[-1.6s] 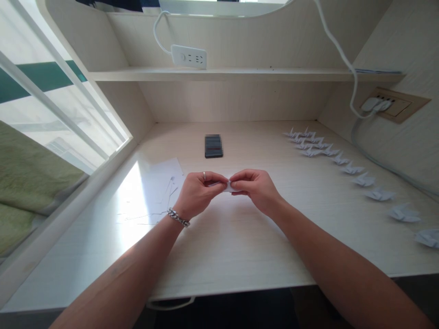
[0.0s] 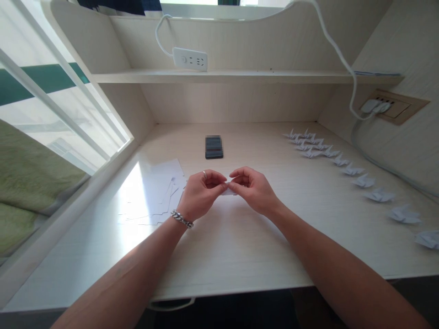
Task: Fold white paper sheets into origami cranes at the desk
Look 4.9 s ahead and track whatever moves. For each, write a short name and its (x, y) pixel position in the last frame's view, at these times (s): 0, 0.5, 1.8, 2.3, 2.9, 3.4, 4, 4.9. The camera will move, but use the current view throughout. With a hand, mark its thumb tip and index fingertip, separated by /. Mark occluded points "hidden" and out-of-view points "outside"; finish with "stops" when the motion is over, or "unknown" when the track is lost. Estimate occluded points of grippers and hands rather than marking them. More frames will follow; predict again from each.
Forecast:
partly folded white paper crane: (228, 188) (230, 186) (225, 179) (227, 180) (229, 186) stops
left hand: (229, 186)/(225, 182) (228, 185)/(222, 181) (225, 179)/(221, 174) (223, 179)/(220, 173) (230, 186)/(228, 184) (230, 183)/(227, 188) (231, 188)/(228, 186) (229, 187)/(225, 185)

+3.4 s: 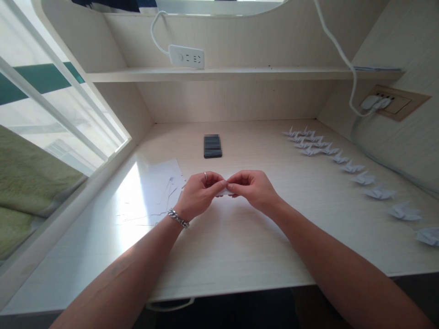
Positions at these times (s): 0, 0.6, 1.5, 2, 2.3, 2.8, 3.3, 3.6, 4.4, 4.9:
left hand: (228, 183)/(226, 188) (229, 187)/(227, 186) (227, 187)/(224, 185) (229, 186)/(224, 180) (223, 180)/(222, 176) (225, 181)/(219, 177) (226, 183)/(222, 180) (226, 185)/(223, 181) (226, 190)/(225, 187) (225, 186)/(225, 183)
right hand: (226, 187)/(226, 185) (226, 186)/(227, 185) (226, 185)/(225, 185) (228, 184)/(229, 183) (229, 184)/(231, 183) (230, 182)/(229, 175) (233, 183)/(231, 183) (229, 186)/(227, 188) (232, 190)/(231, 195) (232, 187)/(230, 192)

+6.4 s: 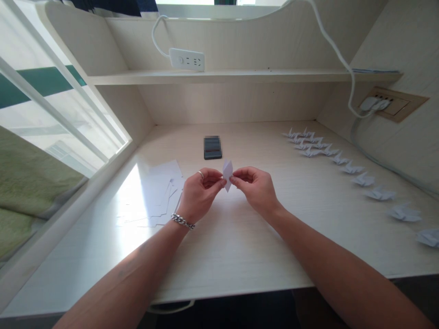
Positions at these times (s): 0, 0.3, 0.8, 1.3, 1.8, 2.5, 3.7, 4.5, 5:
partly folded white paper crane: (228, 175) (228, 176) (228, 174) (228, 174) (233, 171) (230, 173) (227, 185) (227, 187) (229, 183)
left hand: (227, 182)/(222, 178) (228, 183)/(223, 179) (225, 181)/(224, 181) (223, 180)/(226, 179) (230, 184)/(235, 180) (228, 180)/(229, 177) (228, 181)/(227, 186) stops
right hand: (230, 179)/(232, 177) (229, 180)/(231, 179) (229, 181)/(226, 179) (229, 180)/(223, 177) (232, 172)/(232, 174) (230, 175)/(231, 174) (225, 183)/(226, 179) (225, 184)/(227, 180) (227, 180)/(232, 174)

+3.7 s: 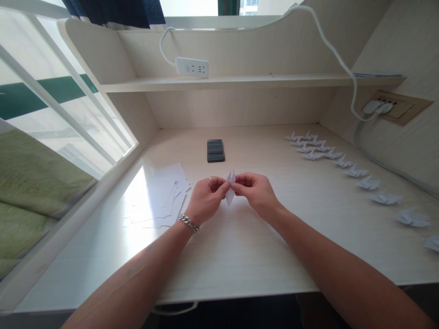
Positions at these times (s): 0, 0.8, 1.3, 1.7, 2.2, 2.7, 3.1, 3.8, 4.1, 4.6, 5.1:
left hand: (232, 183)/(230, 188) (231, 186)/(231, 193) (237, 188)/(232, 190) (230, 186)/(224, 177) (229, 184)/(223, 178) (233, 186)/(226, 181) (231, 185)/(227, 182) (231, 185)/(228, 183) (231, 188)/(230, 185) stops
right hand: (228, 185)/(229, 181) (228, 186)/(230, 183) (230, 182)/(235, 177) (226, 195)/(227, 198) (228, 185)/(228, 186) (231, 183)/(236, 178) (231, 184)/(233, 179) (231, 184)/(234, 180) (230, 187)/(231, 184) (234, 188)/(232, 185) (230, 189)/(234, 186)

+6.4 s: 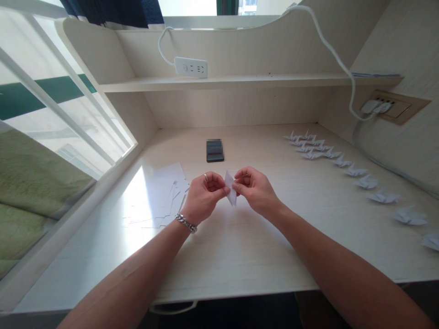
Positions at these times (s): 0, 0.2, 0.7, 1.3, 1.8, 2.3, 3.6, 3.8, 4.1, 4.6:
right hand: (230, 184)/(236, 179) (230, 182)/(233, 176) (231, 182)/(230, 183) (229, 182)/(229, 182) (231, 188)/(230, 184) (233, 183)/(231, 184) (234, 187)/(234, 187) (232, 189)/(231, 182) (234, 188)/(234, 188) (232, 188)/(232, 182)

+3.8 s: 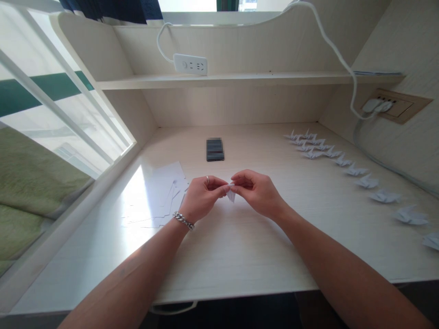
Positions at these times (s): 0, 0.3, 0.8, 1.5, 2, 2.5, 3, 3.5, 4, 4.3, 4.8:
partly folded white paper crane: (231, 193) (232, 194) (230, 194) (230, 191) (228, 191) (227, 186) (228, 175) (225, 176) (225, 175) (226, 176) (228, 180)
left hand: (231, 188)/(229, 188) (232, 190)/(231, 190) (229, 189)/(228, 191) (229, 185)/(227, 187) (226, 186)/(227, 189) (226, 183)/(227, 184) (229, 178)/(226, 185) (230, 180)/(228, 181) (230, 181)/(228, 181) (228, 180)/(225, 178) (233, 184)/(227, 184)

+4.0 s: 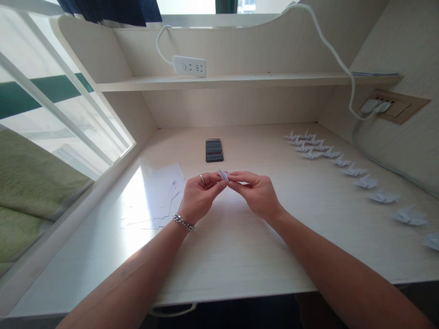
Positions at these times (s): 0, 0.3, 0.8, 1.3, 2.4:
partly folded white paper crane: (224, 176) (225, 177) (227, 181) (231, 183) (230, 189)
left hand: (229, 182)/(227, 182) (227, 181)/(225, 179) (232, 185)/(226, 185) (232, 187)/(227, 181) (234, 190)/(229, 182)
right hand: (229, 184)/(227, 177) (229, 182)/(228, 180) (227, 184)/(229, 181) (229, 182)/(233, 179) (228, 184)/(229, 187)

